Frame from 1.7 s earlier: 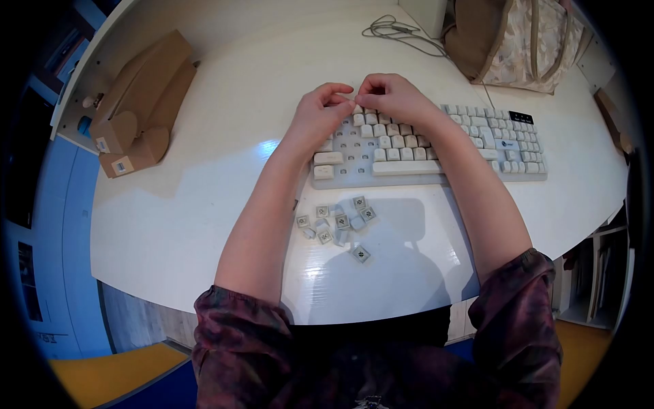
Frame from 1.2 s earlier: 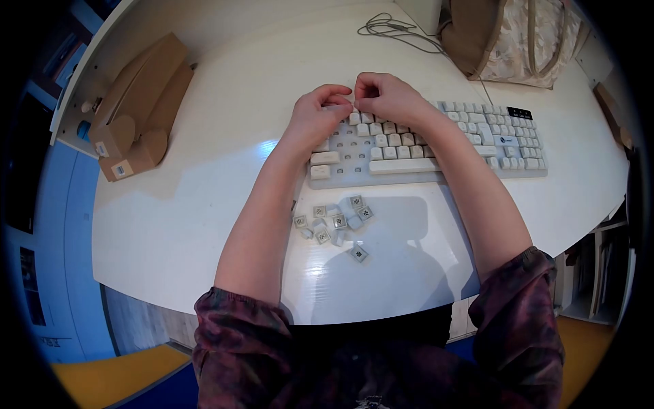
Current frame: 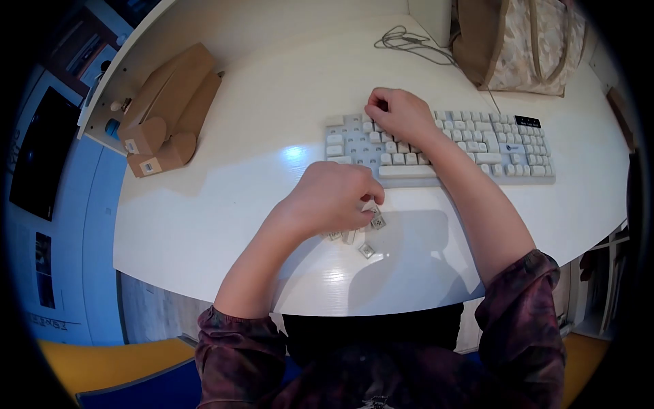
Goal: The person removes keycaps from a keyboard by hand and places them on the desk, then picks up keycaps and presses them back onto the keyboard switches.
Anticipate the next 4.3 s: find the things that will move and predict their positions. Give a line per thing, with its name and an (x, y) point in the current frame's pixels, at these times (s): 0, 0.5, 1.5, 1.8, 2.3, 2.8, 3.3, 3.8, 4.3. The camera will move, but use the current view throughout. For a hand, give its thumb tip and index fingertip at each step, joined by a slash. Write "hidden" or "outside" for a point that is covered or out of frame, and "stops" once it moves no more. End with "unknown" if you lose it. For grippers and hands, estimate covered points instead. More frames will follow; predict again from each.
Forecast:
white keycap: (371, 207) (344, 114) (340, 99) (344, 104) (343, 111) (342, 109) (348, 101) (358, 114) (360, 119)
left hand: (363, 215)/(372, 203) (336, 122)/(338, 107) (329, 100)/(334, 91) (330, 103)/(335, 97) (329, 103)/(335, 106) (328, 104)/(332, 104) (332, 99)/(337, 99) (344, 118)/(348, 110) (350, 116)/(348, 105)
right hand: (370, 109)/(374, 112) (356, 95)/(358, 92) (342, 109)/(339, 94) (342, 112)/(339, 96) (347, 118)/(338, 104) (346, 116)/(341, 99) (345, 109)/(344, 94) (359, 120)/(358, 110) (357, 125)/(360, 117)

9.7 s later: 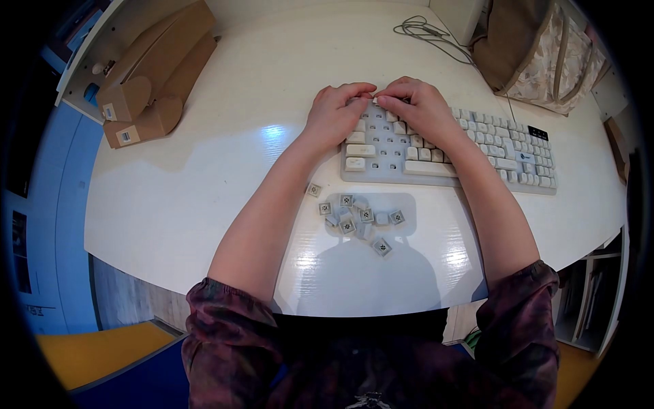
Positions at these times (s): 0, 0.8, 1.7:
left hand: (361, 101)/(368, 91) (368, 100)/(371, 91) (332, 71)/(345, 66)
right hand: (382, 101)/(382, 97) (379, 104)/(378, 98) (364, 112)/(357, 103)

